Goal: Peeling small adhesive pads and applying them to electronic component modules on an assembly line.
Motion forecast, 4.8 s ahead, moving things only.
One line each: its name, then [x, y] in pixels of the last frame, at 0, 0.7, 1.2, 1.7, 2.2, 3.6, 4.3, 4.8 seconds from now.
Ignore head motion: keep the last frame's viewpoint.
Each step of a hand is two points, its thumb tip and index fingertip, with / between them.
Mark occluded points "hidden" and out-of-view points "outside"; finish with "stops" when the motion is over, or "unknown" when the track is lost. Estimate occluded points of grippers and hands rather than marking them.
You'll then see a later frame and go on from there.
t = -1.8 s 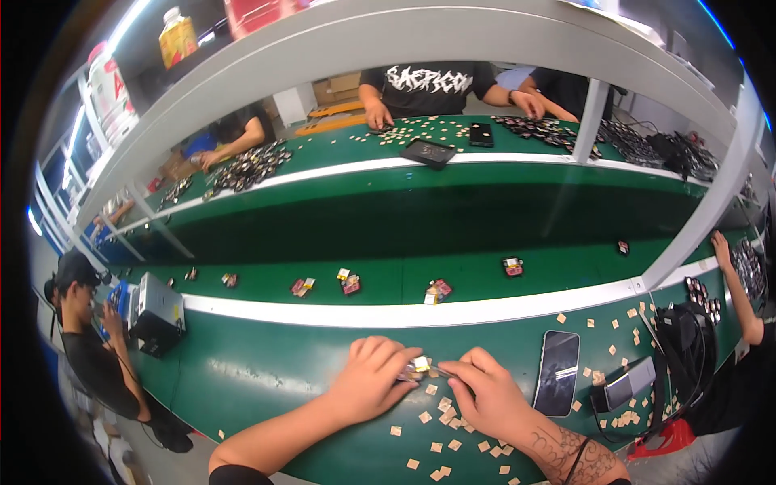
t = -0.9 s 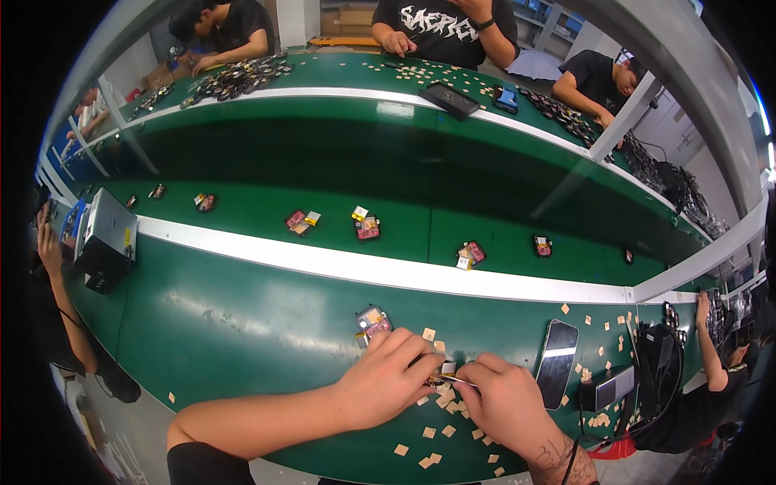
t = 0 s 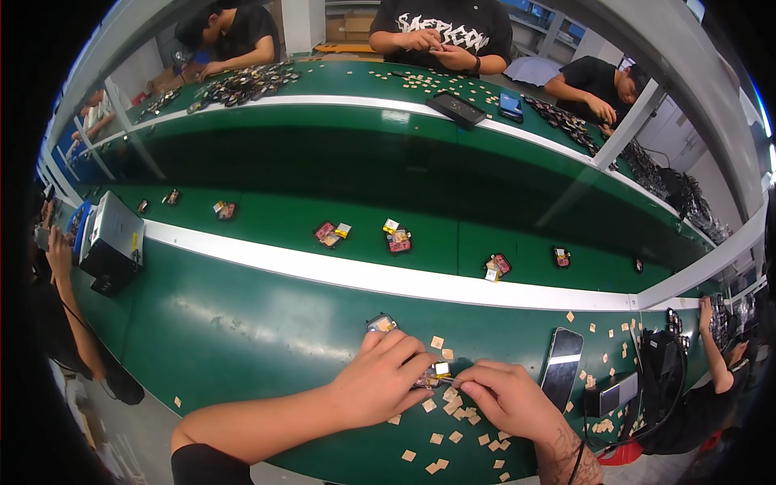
black and red electronic module: [432, 375] [429, 374] [432, 375] [434, 375] [439, 385] [431, 391] [464, 393] [558, 252]
left hand: [426, 398]/[437, 361] [425, 397]/[436, 364] [425, 398]/[432, 361] [424, 396]/[431, 364] [420, 403]/[436, 371] [423, 404]/[432, 381] [435, 390]/[443, 361] [532, 246]/[541, 233]
right hand: [463, 390]/[457, 387] [462, 401]/[460, 391] [466, 396]/[469, 386] [460, 403]/[464, 393] [445, 379]/[449, 360] [438, 394]/[437, 376] [442, 380]/[445, 364] [487, 354]/[491, 339]

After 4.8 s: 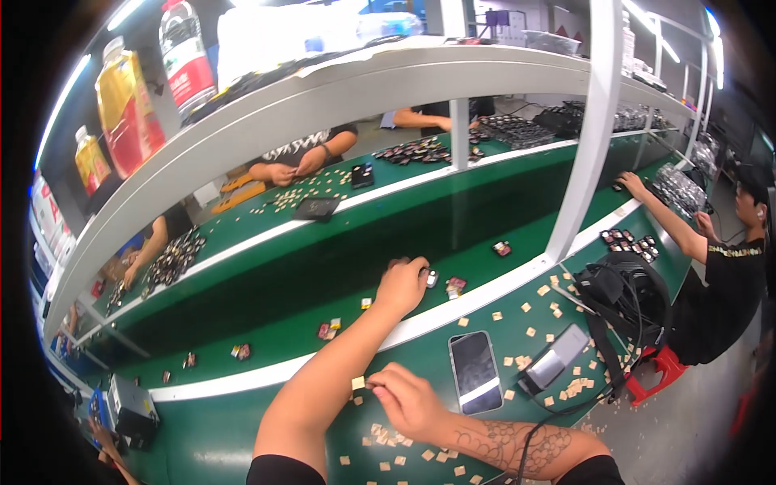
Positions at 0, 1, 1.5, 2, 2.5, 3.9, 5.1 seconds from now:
metal tweezers: hidden [384, 409] [390, 410] [396, 411] hidden [397, 426] hidden
black and red electronic module: [429, 278] [508, 244] stops
black and red electronic module: [455, 286] [386, 429] [386, 429] [372, 430] [367, 433] [356, 428] [387, 315]
left hand: [421, 282]/[424, 266] [395, 445]/[381, 417] [398, 448]/[380, 431] [387, 448]/[371, 421] [379, 450]/[374, 427] [372, 445]/[368, 431] [422, 285]/[423, 264]
right hand: [375, 388]/[369, 377] [393, 409]/[382, 405] [421, 438]/[411, 429] [389, 416]/[388, 409] [396, 434]/[387, 425] [386, 434]/[379, 423] [390, 373]/[384, 364]

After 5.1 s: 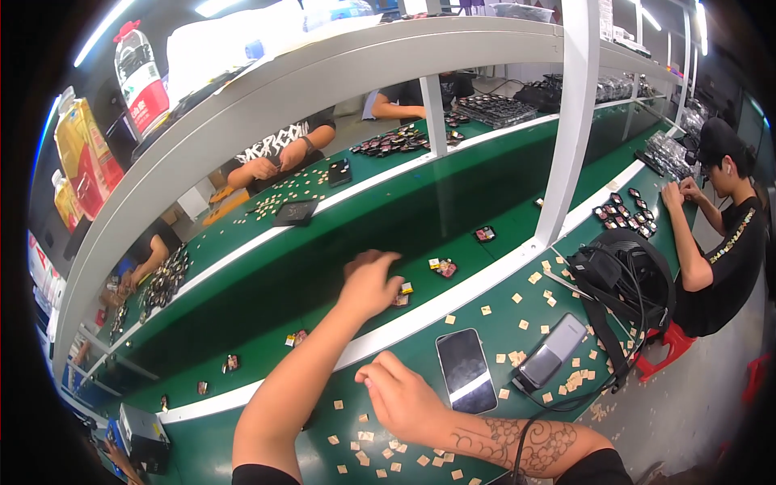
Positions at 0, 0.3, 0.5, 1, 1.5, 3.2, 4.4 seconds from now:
black and red electronic module: [353, 322] [361, 293] stops
black and red electronic module: [445, 268] [443, 270] [412, 323] [362, 428] [370, 434] [361, 435] [347, 435]
left hand: [397, 283]/[396, 262] [449, 280]/[448, 249] [419, 336]/[421, 303] [361, 449]/[351, 410] [371, 450]/[360, 420] [367, 457]/[367, 441] [361, 451]/[345, 435]
right hand: [366, 383]/[359, 375] [357, 395]/[344, 382] [368, 396]/[348, 382] [375, 423]/[365, 417] [398, 440]/[385, 431] [380, 437]/[365, 427] [361, 428]/[355, 418]

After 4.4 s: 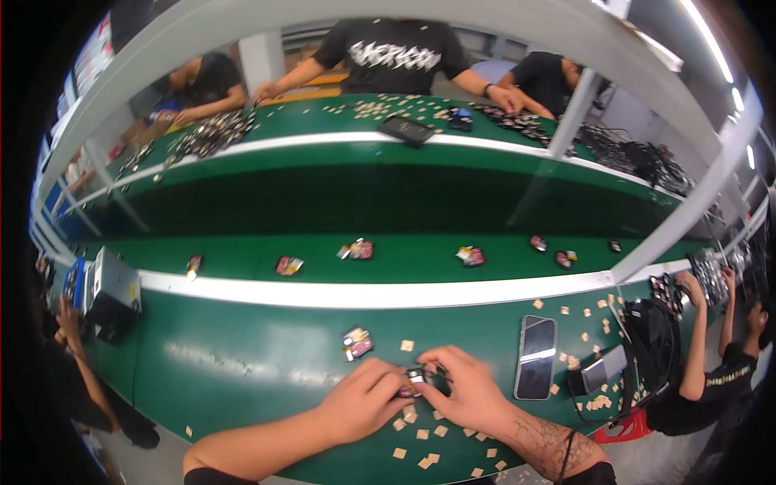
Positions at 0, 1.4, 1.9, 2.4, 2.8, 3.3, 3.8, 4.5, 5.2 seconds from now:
metal tweezers: hidden hidden [436, 368] [443, 368] [448, 368] [455, 367] [446, 377] [453, 374] [449, 382]
black and red electronic module: [411, 383] [545, 231] stops
black and red electronic module: [564, 258] [598, 270] [436, 362] [420, 361] [413, 366] [416, 374] [414, 378] stops
left hand: [408, 404]/[408, 382] [545, 282]/[563, 254] [405, 385]/[418, 338] [414, 390]/[426, 345] [420, 393]/[421, 351] [422, 402]/[427, 383] [420, 401]/[424, 384] [421, 400]/[425, 379] [422, 399]/[424, 376]
right hand: [421, 379]/[420, 366] [473, 358]/[471, 347] [445, 371]/[437, 360] [444, 390]/[436, 374] [440, 365]/[441, 350] [438, 375]/[431, 364] [436, 384]/[429, 370] [434, 383]/[432, 371] [431, 388]/[433, 373]

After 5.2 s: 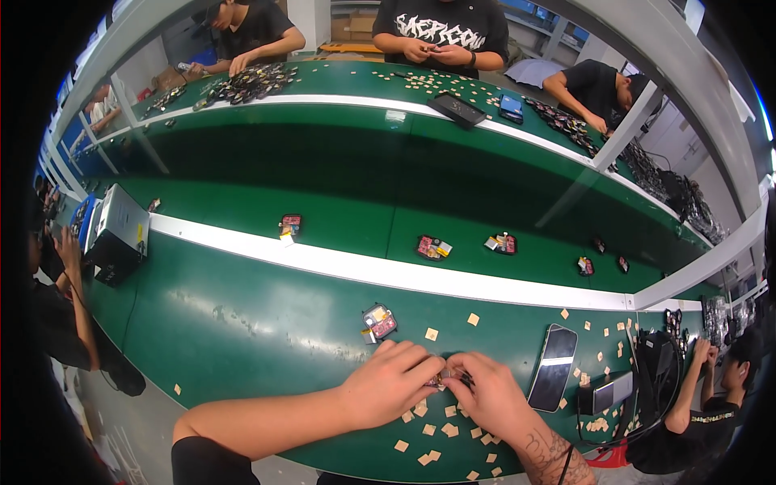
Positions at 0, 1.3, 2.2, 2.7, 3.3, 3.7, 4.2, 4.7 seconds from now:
black and red electronic module: [441, 376] [430, 375] [449, 377] [543, 277] [616, 263] stops
black and red electronic module: [586, 266] [586, 266] [586, 266] [586, 266] [620, 274] [600, 305] [457, 365] [446, 372]
left hand: [433, 392]/[441, 369] [434, 392]/[434, 362] [438, 390]/[440, 367] [506, 275]/[507, 262] [603, 281]/[617, 258] [538, 309]/[564, 293] [429, 381]/[442, 334] [425, 396]/[437, 361]
right hand: [445, 382]/[449, 367] [443, 375]/[443, 363] [445, 369]/[446, 353] [496, 343]/[522, 314] [539, 357]/[553, 335] [515, 366]/[520, 361] [497, 349]/[483, 338] [477, 356]/[475, 345]

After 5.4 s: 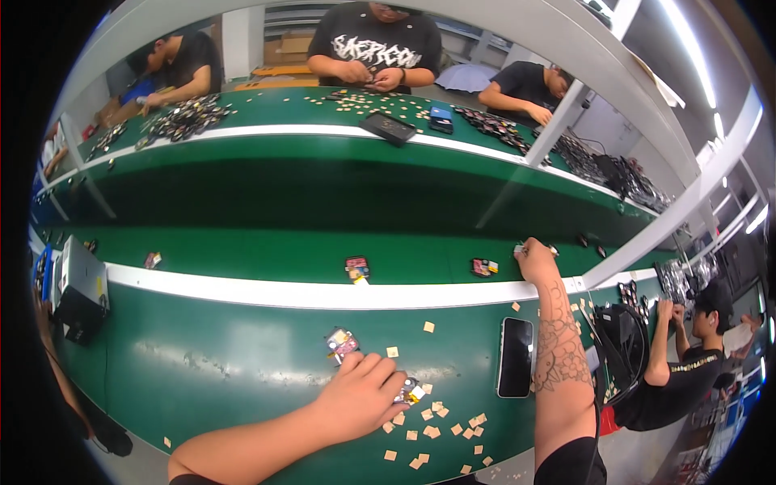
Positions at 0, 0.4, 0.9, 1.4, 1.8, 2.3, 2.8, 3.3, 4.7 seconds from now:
metal tweezers: hidden hidden hidden [427, 401] [422, 402] [430, 402] [439, 401] [443, 400] [437, 400]
black and red electronic module: [407, 392] [406, 391] [416, 410] [410, 400] [411, 397] [408, 396] [403, 396] [410, 396] [412, 402]
black and red electronic module: [521, 251] [485, 250] [358, 341] [352, 344] stops
black and red electronic module: [483, 267] [435, 301] [369, 344] [370, 338] stops
left hand: [402, 407]/[402, 379] [403, 408]/[400, 382] [414, 422]/[412, 396] [407, 417]/[400, 391] [407, 419]/[398, 396] [405, 417]/[402, 389] [399, 420]/[409, 405] [394, 418]/[406, 405] [405, 419]/[410, 397]
right hand: [516, 254]/[524, 250] [474, 256]/[494, 250] [362, 350]/[370, 322] [434, 404]/[432, 399] [442, 415]/[434, 402] [430, 403]/[434, 385] [421, 402]/[416, 391] [430, 405]/[420, 391] [420, 400]/[419, 386]

